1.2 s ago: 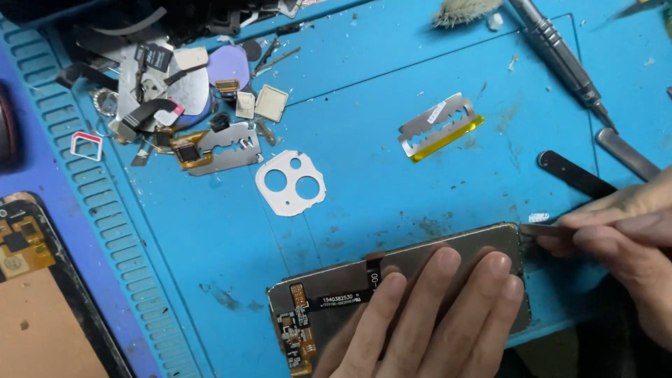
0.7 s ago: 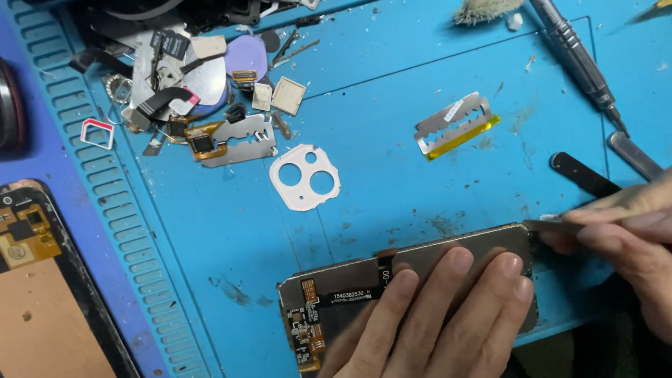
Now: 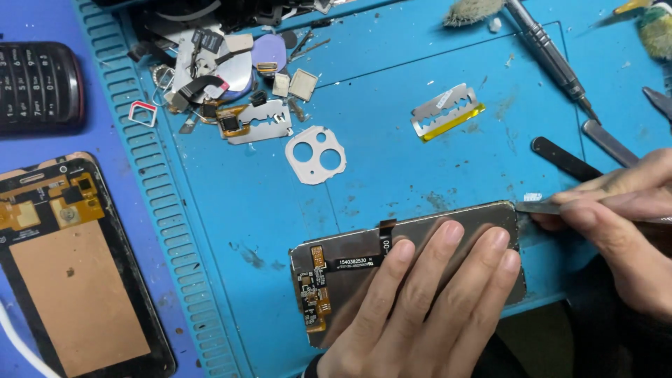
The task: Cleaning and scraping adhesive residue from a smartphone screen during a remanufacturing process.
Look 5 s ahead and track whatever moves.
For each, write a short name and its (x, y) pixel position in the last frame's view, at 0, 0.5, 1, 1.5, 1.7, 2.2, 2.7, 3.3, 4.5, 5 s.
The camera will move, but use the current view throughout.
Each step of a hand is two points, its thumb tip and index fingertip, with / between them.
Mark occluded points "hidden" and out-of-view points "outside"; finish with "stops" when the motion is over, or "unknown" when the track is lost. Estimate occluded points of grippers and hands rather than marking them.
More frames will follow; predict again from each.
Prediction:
thin metal scraping tool: (562, 210) (563, 201) (576, 193) (602, 178) (543, 135) (525, 146) (538, 130) (547, 134) hidden hidden
smartphone screen panel with grey back and flex cable: (407, 273) (404, 275) (422, 277) (437, 295) (474, 334) (475, 312) (489, 361) (491, 367) (500, 358) (462, 288)
left hand: (494, 279)/(509, 249) (484, 277)/(504, 250) (525, 341)/(491, 248) (506, 342)/(434, 227) outside/(438, 228) (507, 319)/(468, 236) outside/(484, 255) (572, 377)/(499, 262) (564, 368)/(521, 268) (479, 278)/(476, 228)
right hand: (578, 212)/(555, 207) (566, 207)/(544, 191) outside/(656, 199) (588, 209)/(590, 181) (535, 195)/(535, 167) (510, 206)/(510, 161) (528, 191)/(522, 147) (551, 174)/(535, 165) unknown

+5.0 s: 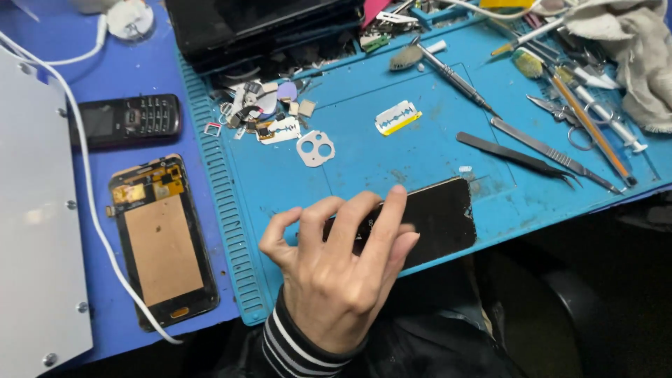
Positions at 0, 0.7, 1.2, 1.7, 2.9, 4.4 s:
thin metal scraping tool: hidden (540, 194) (524, 206) (514, 204) (496, 197) (493, 195)
smartphone screen panel with grey back and flex cable: (399, 231) (390, 235) (397, 237) (396, 241) stops
left hand: (411, 227)/(400, 191) (437, 240)/(449, 220) (425, 250)/(442, 219) (417, 243)/(438, 219) (429, 229)/(437, 212) (435, 228)/(432, 219)

